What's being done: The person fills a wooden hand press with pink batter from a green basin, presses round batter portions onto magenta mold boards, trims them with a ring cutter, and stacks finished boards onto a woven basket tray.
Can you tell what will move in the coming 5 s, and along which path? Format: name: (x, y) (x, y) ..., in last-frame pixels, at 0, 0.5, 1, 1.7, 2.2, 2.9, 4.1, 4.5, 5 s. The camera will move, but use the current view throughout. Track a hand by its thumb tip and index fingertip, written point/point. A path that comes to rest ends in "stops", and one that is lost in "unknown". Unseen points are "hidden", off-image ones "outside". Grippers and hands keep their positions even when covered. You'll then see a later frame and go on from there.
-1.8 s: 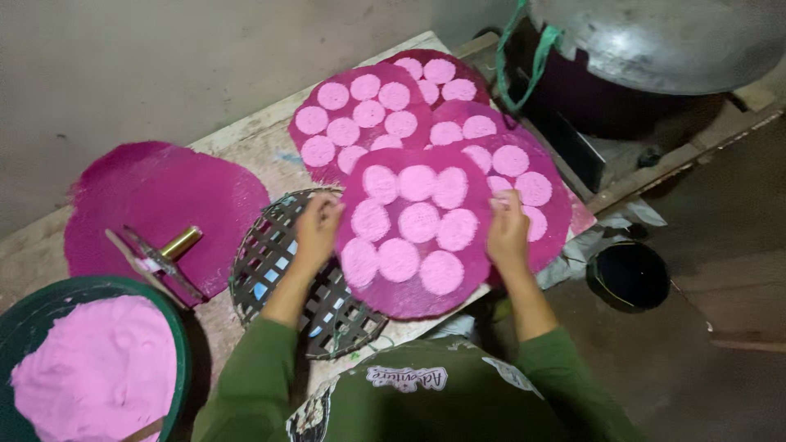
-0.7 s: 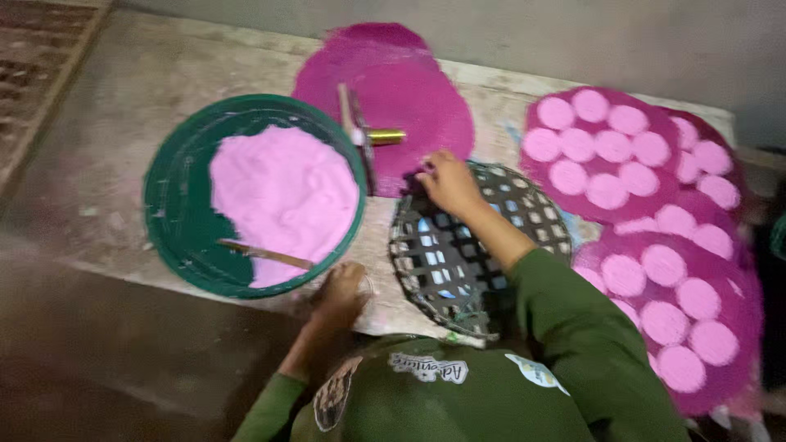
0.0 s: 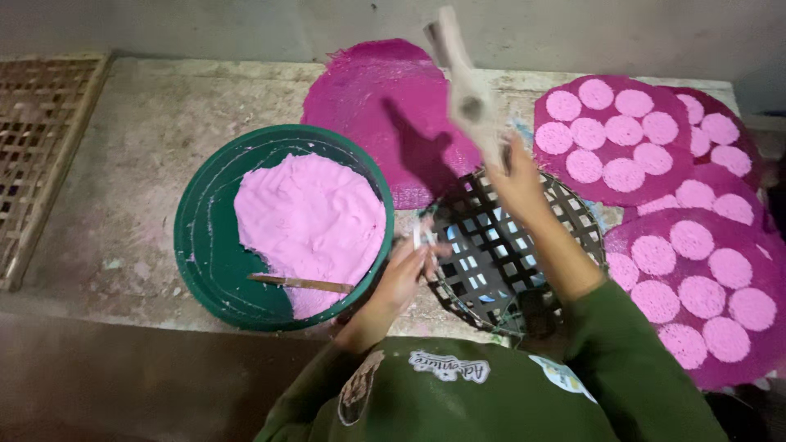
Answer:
wooden hand press with brass nozzle: (469, 103) (667, 248) (784, 327) outside outside (704, 275) (358, 327) (331, 256) (304, 269)
white ring cutter: (424, 236) (451, 133) (432, 125) (466, 95) (540, 264) (476, 262) (449, 270) stops
magenta mesh mat: (387, 123) (387, 123) (384, 120) (483, 88) (495, 237) (506, 239) stops
left hand: (420, 246)/(428, 227) (475, 149)/(452, 99) (458, 126)/(449, 121) (483, 107)/(469, 97) (546, 270)/(543, 261) (470, 289)/(471, 282) (321, 312)/(333, 289) (333, 284)/(347, 275) (339, 300)/(336, 268)
right hand: (488, 160)/(497, 132) (622, 307)/(649, 281) (701, 368)/(754, 358) (747, 381)/outside (735, 375)/(778, 353) (662, 333)/(675, 306) (459, 331)/(456, 317) (388, 189)/(371, 175) (339, 234)/(313, 228)

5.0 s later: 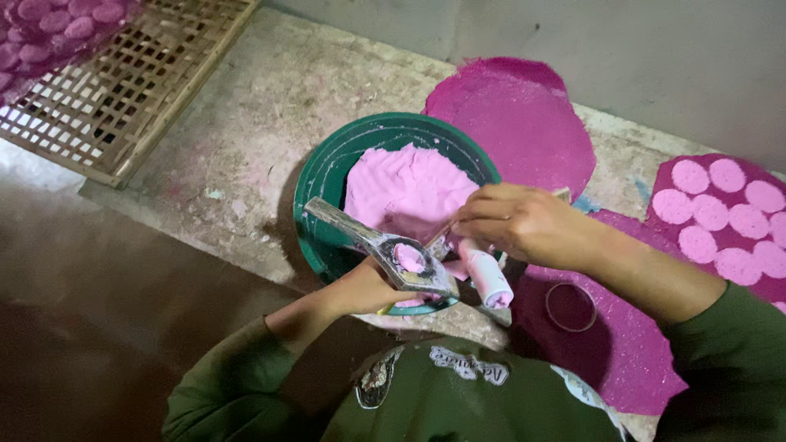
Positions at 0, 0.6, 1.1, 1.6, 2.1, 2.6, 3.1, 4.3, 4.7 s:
wooden hand press with brass nozzle: (424, 260) (394, 236) (318, 221) (329, 224) (331, 224) (367, 239) (377, 229) (392, 220) (362, 209)
wooden spatula: (382, 266) (382, 266) (382, 266) (383, 228) (468, 281) (439, 251) (422, 246) (405, 236) (368, 200)
left hand: (423, 299)/(426, 266) (410, 235)/(394, 195) (344, 220)/(328, 207) (353, 224)/(325, 206) (357, 222)/(325, 203) (376, 245)/(351, 209) (396, 249)/(386, 218) (399, 245)/(389, 196) (379, 216)/(355, 185)
right hand: (472, 238)/(452, 224) (420, 284)/(395, 257) (433, 246)/(413, 228) (416, 240)/(409, 228) (509, 297)/(491, 295) (488, 259)/(465, 248) (507, 264)/(486, 248) (446, 249)/(439, 235) (427, 240)/(412, 210)

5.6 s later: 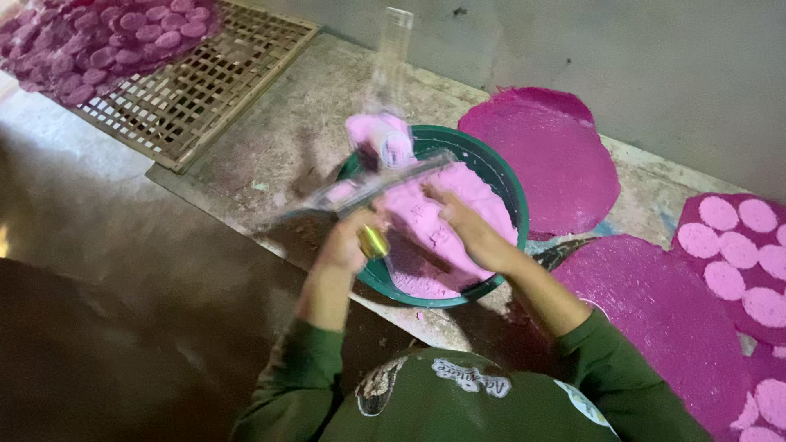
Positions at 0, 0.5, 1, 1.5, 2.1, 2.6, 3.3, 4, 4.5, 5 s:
wooden hand press with brass nozzle: (376, 184) (530, 314) (666, 344) (723, 383) (757, 398) (684, 386) (628, 346) (637, 331) (640, 343) (629, 322)
white ring cutter: (591, 312) (576, 316) (566, 319) (559, 322) (576, 347) (617, 339) stops
wooden spatula: (424, 252) (391, 239) stops
left hand: (376, 213)/(380, 201) (514, 332)/(516, 307) (628, 377)/(653, 335) (559, 305)/(560, 282) (580, 369)/(587, 359) (603, 288)/(642, 277) (543, 243)/(558, 252) (571, 233)/(582, 244) (567, 253)/(579, 260) (578, 227)/(592, 239)
right hand: (446, 215)/(424, 198) (598, 353)/(624, 335) outside outside/(719, 409) outside/(721, 421) outside (672, 394)/outside (671, 379)/(668, 414) (675, 386)/(672, 433) (656, 373)/(640, 384)

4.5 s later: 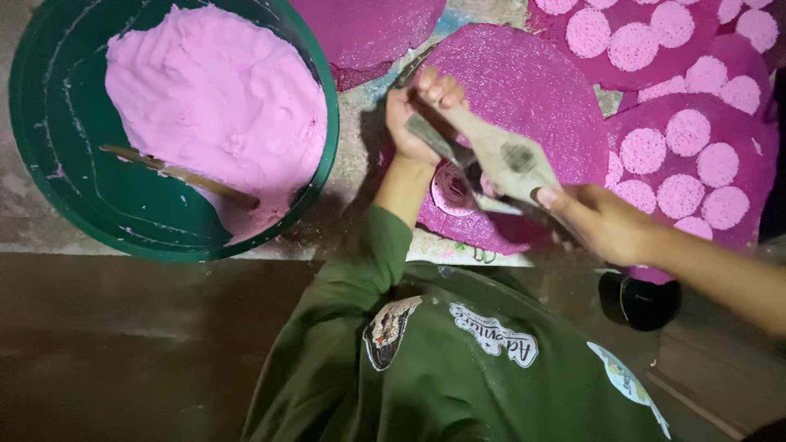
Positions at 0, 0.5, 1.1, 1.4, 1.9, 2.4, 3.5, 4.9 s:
wooden hand press with brass nozzle: (504, 160) (487, 143) (620, 188) (634, 193) (637, 193) (632, 191) (453, 157) (459, 127)
white ring cutter: (456, 192) (456, 192) (453, 185) (455, 184) (437, 124) (440, 153) hidden (445, 168)
magenta mesh mat: (513, 120) (513, 120) (513, 120) (513, 120) (498, 143) (513, 132) stops
round dark woven basket tray: (411, 69) (411, 69) (411, 69) (411, 69) (398, 88) (388, 118) hidden hidden
left hand: (406, 83)/(420, 89) (394, 48)/(414, 58) (447, 218)/(446, 140) (449, 216)/(448, 141) (400, 114)/(366, 60) (428, 182)/(432, 179) (342, 80)/(365, 104) (364, 49)/(379, 71)
right hand: (540, 191)/(547, 229) (524, 183)/(519, 192) (620, 269)/(582, 210) (633, 268)/(599, 219) (631, 270)/(591, 222) (627, 269)/(593, 219) (487, 184)/(496, 192) (491, 153)/(503, 149)

